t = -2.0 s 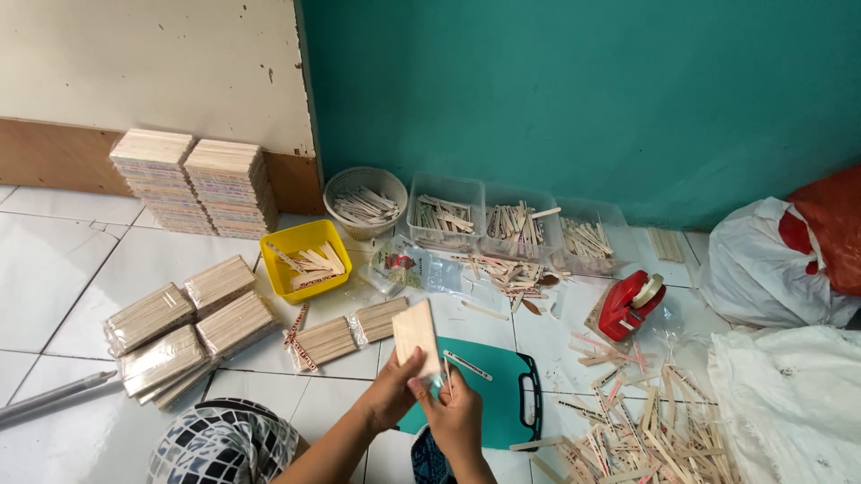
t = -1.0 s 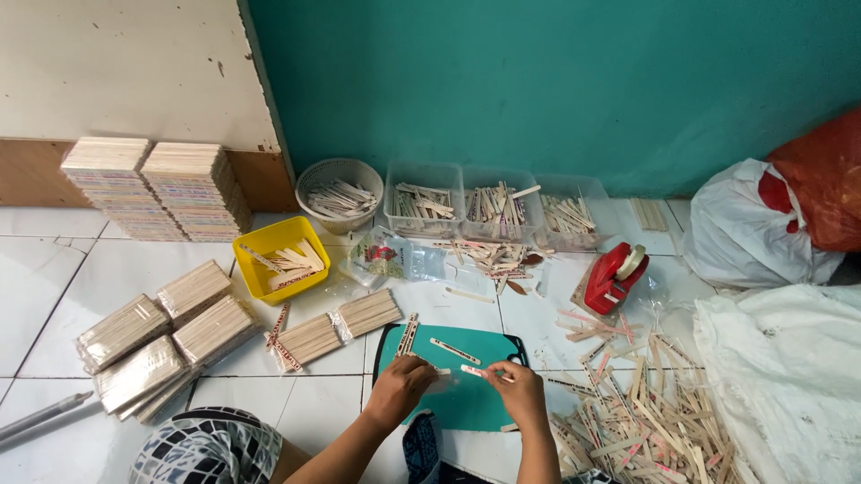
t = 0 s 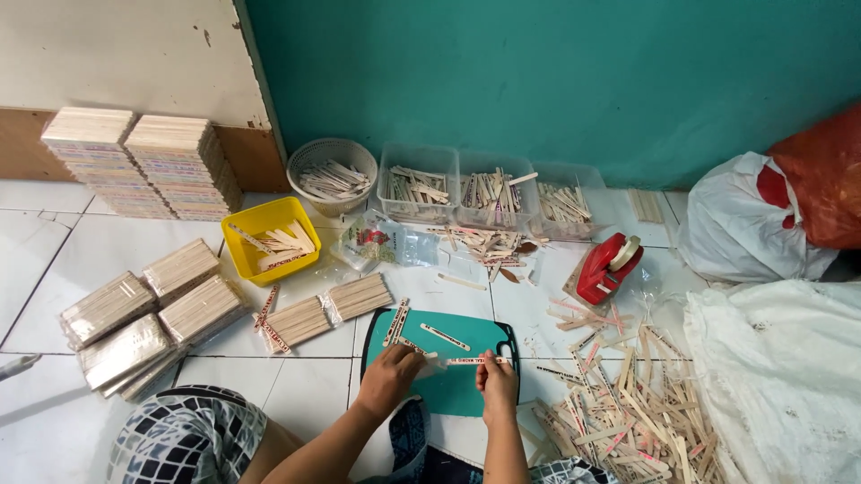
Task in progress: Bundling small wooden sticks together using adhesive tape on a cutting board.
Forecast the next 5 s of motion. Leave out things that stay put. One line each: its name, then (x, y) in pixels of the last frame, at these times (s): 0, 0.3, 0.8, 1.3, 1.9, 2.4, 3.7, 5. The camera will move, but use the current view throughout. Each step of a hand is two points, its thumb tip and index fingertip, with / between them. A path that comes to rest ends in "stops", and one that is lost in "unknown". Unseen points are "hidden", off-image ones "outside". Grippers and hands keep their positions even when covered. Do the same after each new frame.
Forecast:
wooden stick with red lettering: (479, 360) (478, 356) (481, 357) (493, 344) (487, 357) (486, 360) (459, 348) (457, 353)
left hand: (421, 361)/(419, 358) (420, 363)/(419, 370) (526, 474)/(523, 417) (403, 349)/(470, 341) (414, 393)/(409, 361) (416, 374)/(418, 359) (422, 358)/(426, 358) (445, 367)/(438, 339)
right hand: (489, 351)/(480, 360) (495, 351)/(488, 356) (500, 356)/(499, 365) (513, 345)/(507, 347) (515, 354)/(502, 355) (505, 354)/(493, 355) (485, 335)/(476, 340) (471, 342)/(479, 340)

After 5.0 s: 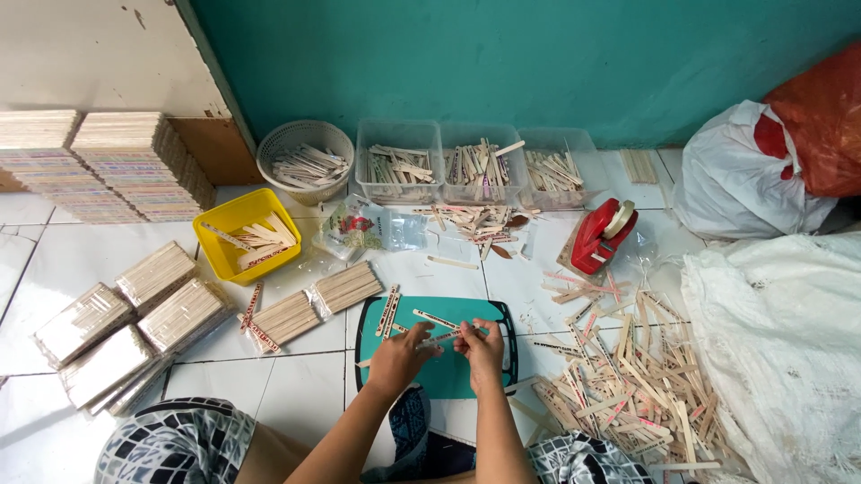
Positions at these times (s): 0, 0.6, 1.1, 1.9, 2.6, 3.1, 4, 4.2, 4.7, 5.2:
pack of wooden sticks in clear plastic sleeve: (408, 352) (412, 345) (415, 347) (422, 345) (427, 343) (428, 341) (428, 353) stops
left hand: (438, 352)/(429, 325) (422, 343)/(421, 345) (429, 342)/(426, 343) (439, 344)/(433, 341) (444, 339)/(436, 343) (437, 334)/(430, 334) (418, 339)/(415, 333) (422, 343)/(417, 340) (425, 344)/(419, 341) (416, 337)/(420, 337)
right hand: (464, 325)/(472, 321) (469, 322)/(479, 323) (471, 323)/(482, 321) (479, 325)/(490, 323) (466, 326)/(473, 325) (450, 328)/(440, 321) (446, 342)/(465, 323) (449, 342)/(463, 326) (446, 345)/(454, 336) (468, 336)/(469, 337)

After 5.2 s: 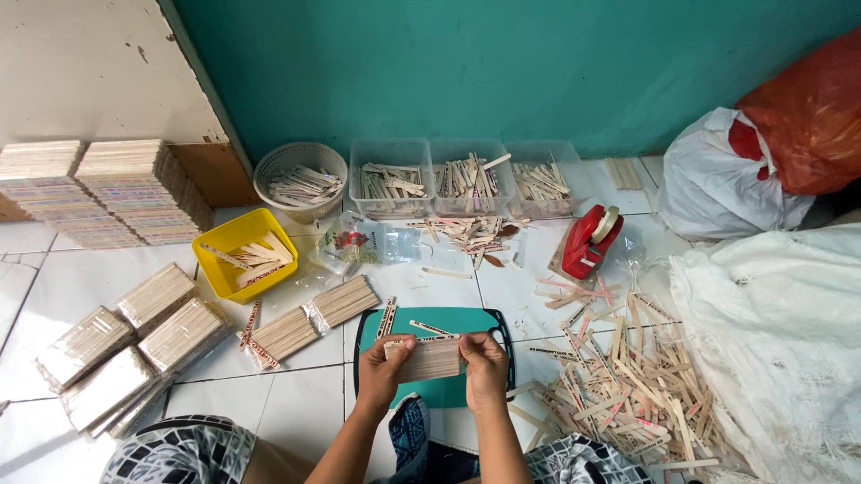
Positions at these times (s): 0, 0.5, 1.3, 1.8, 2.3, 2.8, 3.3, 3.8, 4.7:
pack of wooden sticks in clear plastic sleeve: (426, 358) (422, 359) (385, 332) (391, 338) (392, 335) (369, 329) stops
plain wooden stick: (519, 390) (519, 390) (519, 390) (519, 390) (519, 390) (499, 386) (385, 381) (387, 365) (385, 366)
left hand: (412, 343)/(416, 343) (404, 336)/(406, 345) (391, 334)/(391, 329) (401, 343)/(394, 333) (399, 339)/(393, 328) (383, 322)/(364, 327) (372, 329)/(367, 328) (373, 324)/(375, 328) (374, 325)/(368, 330)
right hand: (463, 340)/(464, 342) (452, 339)/(448, 342) (405, 363)/(415, 341) (407, 366)/(412, 354) (423, 369)/(428, 352) (515, 388)/(509, 386) (400, 391)/(403, 379) (403, 379)/(405, 376) (400, 382)/(402, 367)

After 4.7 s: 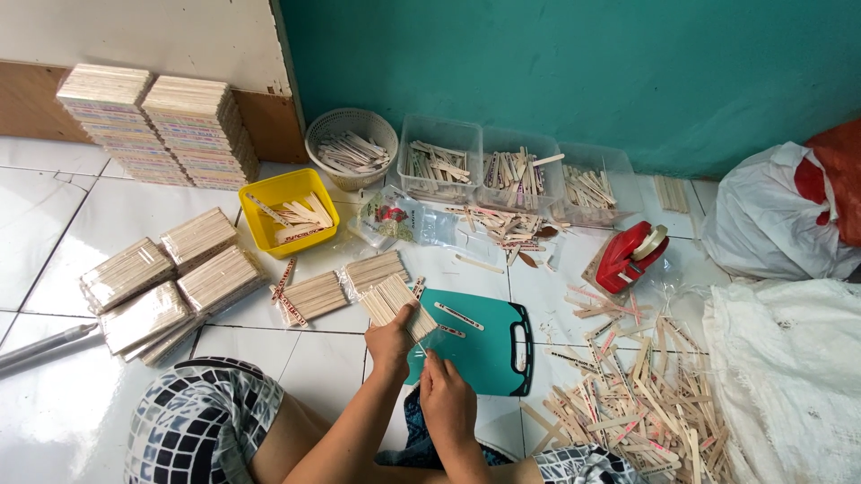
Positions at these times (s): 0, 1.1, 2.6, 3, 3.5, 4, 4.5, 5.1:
pack of wooden sticks in clear plastic sleeve: (398, 311) (431, 317) (423, 314) (424, 317) (426, 320) (407, 350) (432, 426) (456, 431)
plain wooden stick: (424, 350) hidden (428, 364) (430, 366) (434, 367) (443, 382) (473, 439) hidden
left hand: (411, 308)/(401, 311) (442, 325)/(430, 325) (427, 313)/(424, 322) (429, 318)/(427, 326) (433, 325)/(431, 332) (407, 347)/(403, 352) (435, 443)/(434, 428) (462, 448)/(462, 428)
right hand: (428, 367)/(432, 353) (431, 376)/(434, 372) (428, 393)/(430, 387) (427, 393)/(428, 394) (431, 391)/(432, 393) (460, 397)/(454, 394) (501, 450)/(496, 451) (515, 463)/(506, 450)

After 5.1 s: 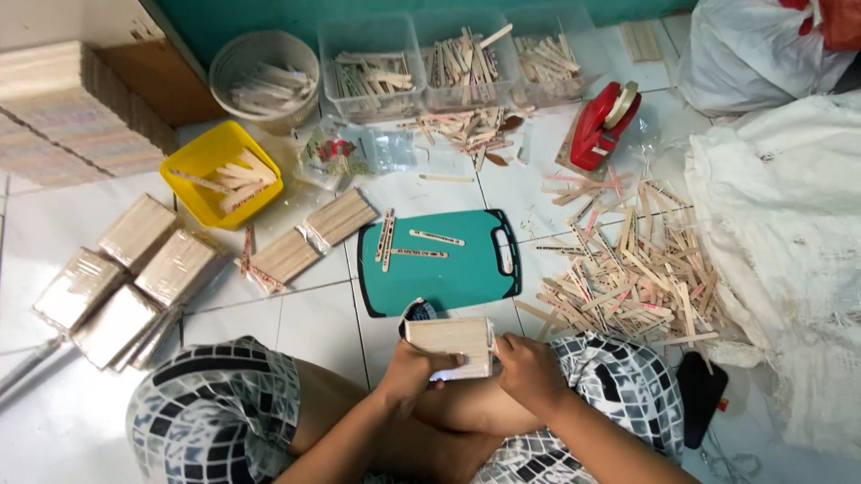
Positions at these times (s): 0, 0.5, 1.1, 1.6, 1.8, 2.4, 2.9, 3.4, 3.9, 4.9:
pack of wooden sticks in clear plastic sleeve: (448, 348) (437, 329) (437, 359) (449, 358) (459, 357) (448, 327) (442, 319) (445, 331) (438, 320) (437, 331)
left hand: (457, 362)/(454, 343) (441, 332)/(438, 326) (418, 333)/(437, 337) (442, 329)/(452, 337) (454, 332)/(462, 337) (447, 335)/(443, 317) (445, 331)/(438, 321) (450, 332)/(444, 312) (449, 331)/(442, 320) (437, 313)/(435, 296)
right hand: (512, 359)/(502, 350) (495, 338)/(483, 321) (504, 357)/(495, 351) (512, 356)/(507, 356) (511, 357)/(506, 354) (504, 294)/(469, 294) (461, 304)/(460, 300) (445, 318)/(449, 292) (446, 319)/(456, 276) (444, 310)/(438, 308)

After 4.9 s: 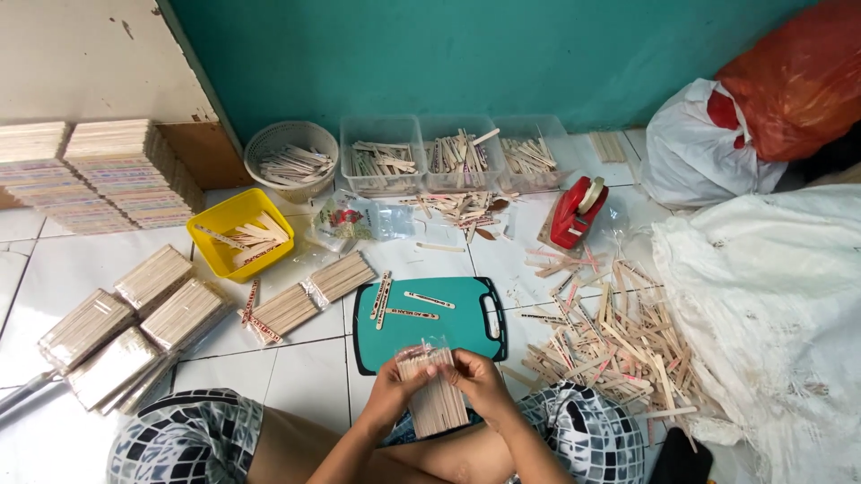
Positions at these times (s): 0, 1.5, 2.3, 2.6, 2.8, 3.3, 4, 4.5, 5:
pack of wooden sticks in clear plastic sleeve: (432, 391) (420, 377) (424, 342) (425, 339) (427, 335) (425, 334) (423, 342) stops
left hand: (433, 372)/(432, 357) (432, 367)/(427, 358) (436, 340)/(421, 349) (440, 339)/(430, 323) (440, 336)/(436, 321) (436, 333)/(434, 317) (442, 343)/(442, 326) (438, 340)/(436, 344) (435, 339)/(434, 342)
right hand: (440, 370)/(435, 368) (435, 382)/(426, 369) (434, 326)/(440, 328) (429, 329)/(435, 336) (432, 326)/(433, 331) (425, 329)/(430, 335) (432, 328)/(424, 319) (426, 334)/(420, 330) (425, 332)/(422, 334)

